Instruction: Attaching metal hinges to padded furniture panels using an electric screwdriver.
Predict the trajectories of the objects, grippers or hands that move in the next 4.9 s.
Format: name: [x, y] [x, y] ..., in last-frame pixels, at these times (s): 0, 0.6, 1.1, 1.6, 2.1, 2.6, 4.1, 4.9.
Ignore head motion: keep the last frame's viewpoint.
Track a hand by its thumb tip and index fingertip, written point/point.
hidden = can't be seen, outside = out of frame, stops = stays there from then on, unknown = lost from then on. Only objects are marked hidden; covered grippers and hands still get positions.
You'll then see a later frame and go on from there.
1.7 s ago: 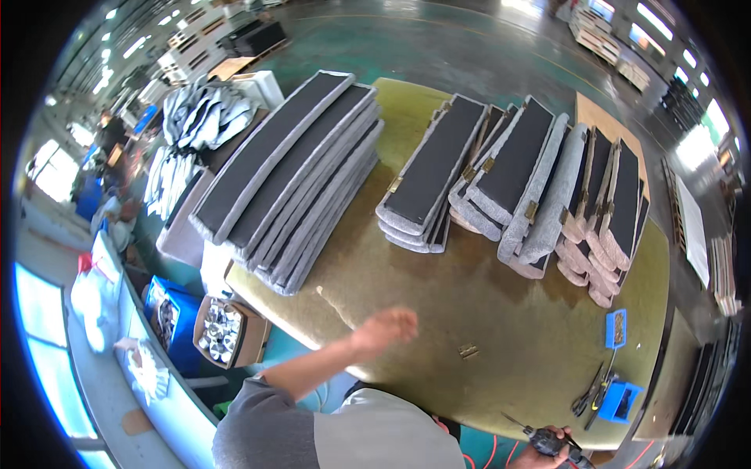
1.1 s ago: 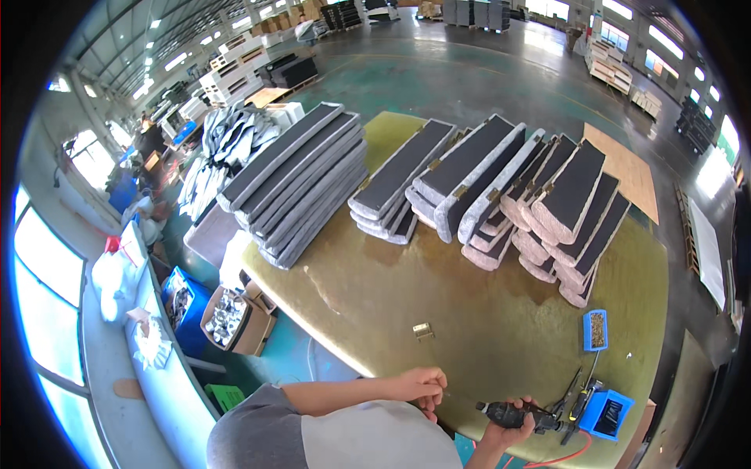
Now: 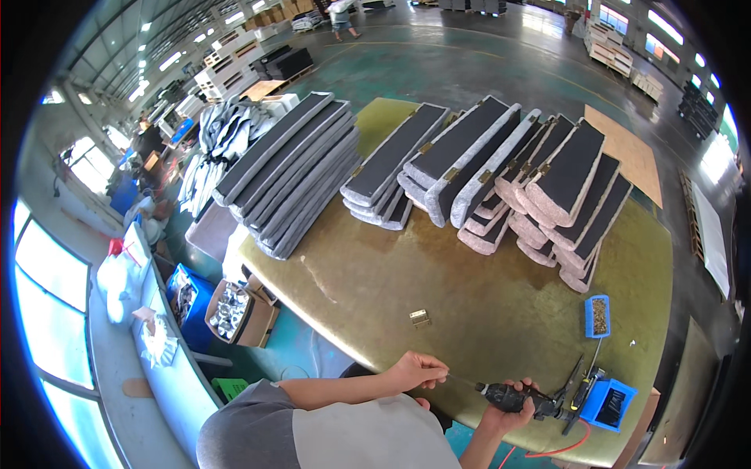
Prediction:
black power screwdriver: [516, 400] [488, 392] [457, 401] [481, 410] [523, 452] [526, 444] [556, 398] [566, 396]
gray padded panel with black backing: [272, 142] [272, 142] [282, 142] [271, 143] [479, 343] [519, 346] stops
brass hinge: [421, 321] [421, 321] [421, 321] [421, 321] [421, 321] [417, 315] [483, 341] [506, 317]
small brass screw: [449, 375] hidden hidden hidden [466, 415] [461, 417] [490, 373] [496, 370]
left hand: [445, 371]/[447, 373] [278, 161]/[263, 142] [273, 150]/[269, 138] [240, 196]/[243, 174] [456, 374]/[459, 339] [419, 319]/[415, 305] [482, 341]/[480, 340] [502, 320]/[505, 312]
right hand: [530, 400]/[537, 385] [504, 393]/[510, 381] [483, 404]/[488, 395] [493, 416]/[505, 405] [538, 457]/[545, 445] [542, 446]/[547, 434] [562, 399]/[566, 386] [580, 399]/[587, 386]

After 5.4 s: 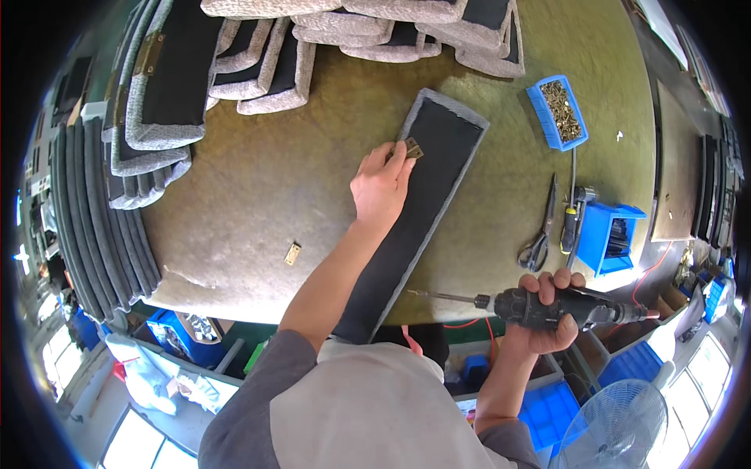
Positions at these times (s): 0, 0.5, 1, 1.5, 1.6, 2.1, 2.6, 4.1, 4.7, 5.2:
black power screwdriver: [552, 308] [566, 308] [588, 257] [563, 190] [564, 186] [547, 170] [535, 159] [494, 143] [559, 223] [548, 301]
brass hinge: [412, 149] [441, 156] [443, 155] [444, 155] [445, 154] [445, 154] [446, 154] [443, 151] [440, 156] [440, 156]
small brass screw: [413, 292] [440, 275] [473, 182] [455, 148] [455, 145] [440, 140] [433, 138] [410, 141] hidden hidden
left hand: [411, 161]/[406, 147] [437, 161]/[433, 155] [440, 163]/[437, 160] [440, 162]/[435, 156] [439, 162]/[436, 155] [441, 162]/[438, 159] [441, 162]/[437, 156] [441, 161]/[437, 158] [400, 203]/[388, 185] [290, 256]/[290, 252]
right hand: [567, 323]/[580, 277] [574, 325]/[589, 281] [586, 293]/[638, 234] [553, 211]/[597, 158] [553, 199]/[594, 147] [531, 176]/[568, 128] [521, 172]/[553, 119] [466, 163]/[482, 105] [575, 233]/[594, 193] [524, 303]/[547, 272]

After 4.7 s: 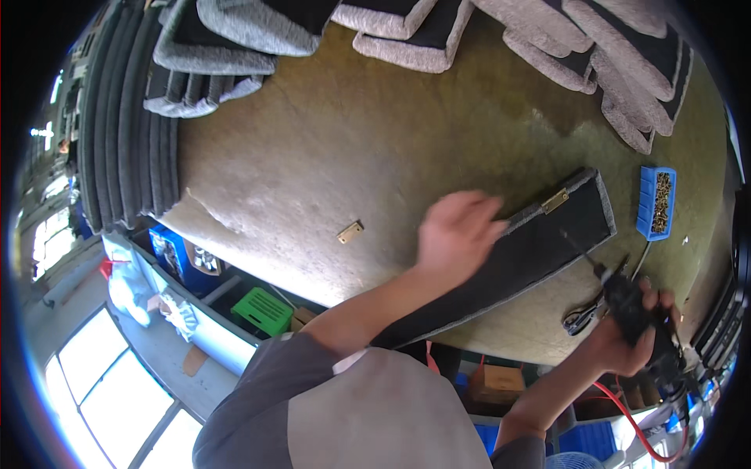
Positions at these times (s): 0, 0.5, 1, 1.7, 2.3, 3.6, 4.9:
black power screwdriver: [640, 322] [596, 384] [581, 397] [578, 405] [573, 398] [572, 394] [570, 390]
brass hinge: [350, 231] [350, 226] [454, 297] [464, 297] stops
left hand: [496, 227]/[493, 204] [345, 232]/[345, 227] [442, 283]/[445, 278] [654, 221]/[660, 218] [647, 206]/[649, 205] [670, 180]/[670, 185] [653, 193]/[650, 182]
right hand: [649, 340]/[674, 310] [580, 381]/[606, 357] [566, 392]/[587, 373] [571, 408]/[587, 390] [565, 397]/[581, 381] [569, 395]/[582, 376] [564, 391]/[578, 373]

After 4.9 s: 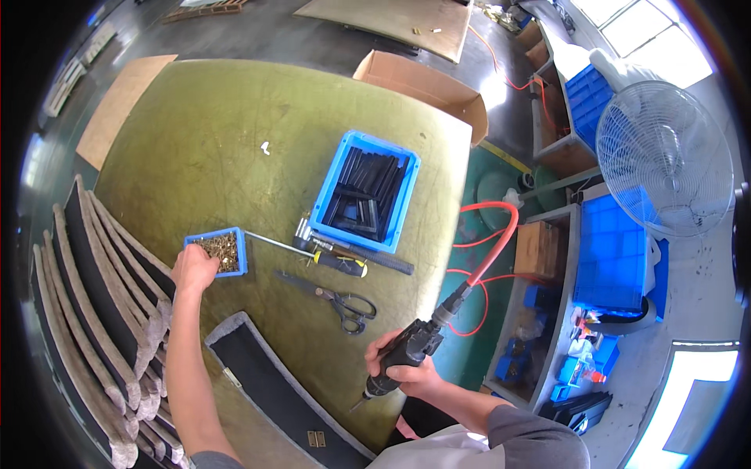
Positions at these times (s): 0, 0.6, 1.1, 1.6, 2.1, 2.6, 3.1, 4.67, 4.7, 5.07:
black power screwdriver: [405, 353] [405, 352] [404, 347] [405, 353] [381, 371] [393, 448] outside outside outside outside
brass hinge: [316, 439] [316, 439] [316, 439] [316, 439] [316, 439] [316, 439] [316, 439] [329, 462] stops
small brass screw: hidden hidden hidden hidden [325, 432] [345, 463] outside outside outside outside
left hand: [212, 260]/[205, 267] [211, 261]/[206, 264] [206, 251]/[201, 260] [228, 347]/[237, 365] [316, 430]/[320, 432] [339, 462]/[341, 463] outside [329, 461]/[331, 459] stops
right hand: [393, 375]/[383, 345] [390, 370]/[381, 344] [388, 366]/[377, 340] [404, 359]/[393, 330] [384, 375]/[367, 347] [395, 454]/[383, 429] outside outside outside outside

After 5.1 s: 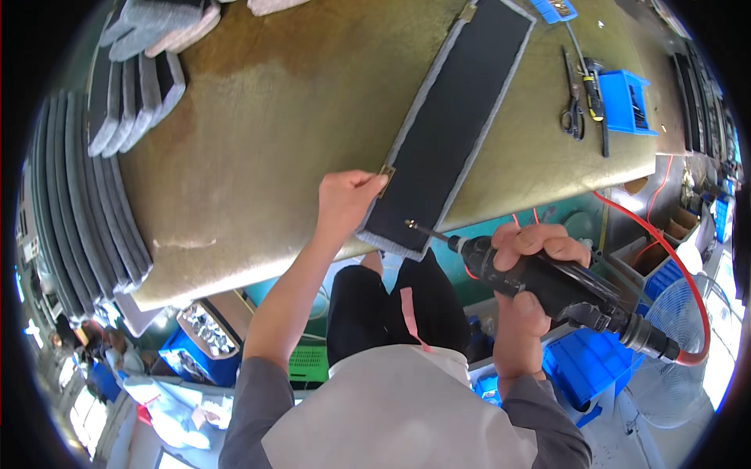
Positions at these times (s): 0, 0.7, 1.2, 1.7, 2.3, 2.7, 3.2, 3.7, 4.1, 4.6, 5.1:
black power screwdriver: [549, 284] [510, 243] [506, 229] [478, 207] [449, 189] [390, 172] [351, 160] [350, 169] [357, 167] [392, 159] [530, 214]
small brass screw: [411, 223] [389, 203] [382, 192] [361, 180] [348, 177] [319, 186] [312, 198] [311, 199] [315, 196] hidden hidden
left hand: [381, 179]/[378, 182] [385, 181]/[384, 182] [382, 186]/[380, 180] [382, 185]/[381, 184] [383, 186]/[382, 185] [381, 184]/[380, 186] [383, 183]/[386, 188] [382, 181]/[386, 185] [381, 180]/[385, 186] [383, 184]/[385, 191] [356, 228]/[368, 213]
right hand: [522, 304]/[560, 249] [508, 272]/[554, 200] [498, 255]/[534, 182] [466, 230]/[509, 158] [429, 207]/[466, 142] [374, 204]/[358, 128] [352, 193]/[313, 134] [354, 198]/[312, 145] [356, 197]/[317, 143] [369, 178]/[355, 117] [548, 225]/[552, 168]

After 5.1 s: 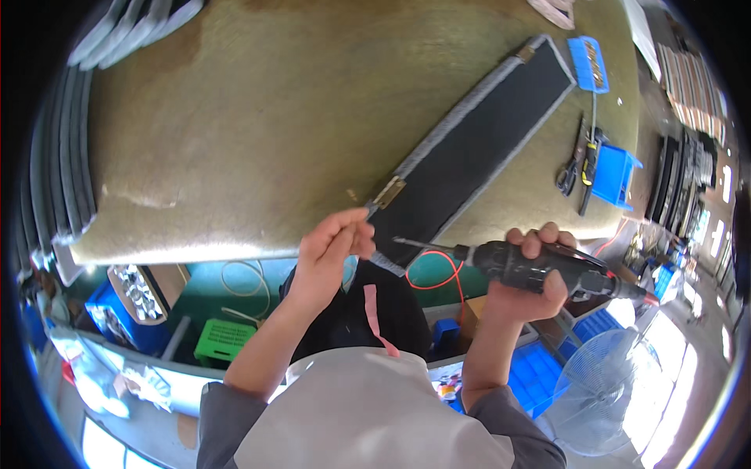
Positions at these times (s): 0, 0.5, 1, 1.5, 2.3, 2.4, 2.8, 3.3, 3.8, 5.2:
black power screwdriver: [540, 269] [544, 275] [534, 281] [529, 316] [490, 280] [481, 283] [444, 285] [419, 276] [428, 262] [564, 300]
small brass screw: hidden [395, 251] [397, 257] [395, 253] [362, 205] [356, 205] [338, 206] [326, 211] [331, 208] hidden
left hand: [350, 231]/[366, 217] [388, 238]/[399, 238] [388, 250]/[397, 256] [380, 238]/[398, 254] [370, 237]/[353, 227] [371, 237]/[353, 230] [375, 237]/[353, 228] [378, 238]/[357, 232] [378, 236]/[357, 230] [399, 207]/[372, 205]
right hand: [554, 282]/[569, 235] [556, 283]/[568, 244] [549, 291]/[561, 247] [530, 350]/[565, 294] [461, 286]/[512, 239] [445, 292]/[497, 248] [397, 299]/[445, 241] [389, 278]/[416, 226] [397, 266]/[423, 206] [568, 304]/[575, 271]

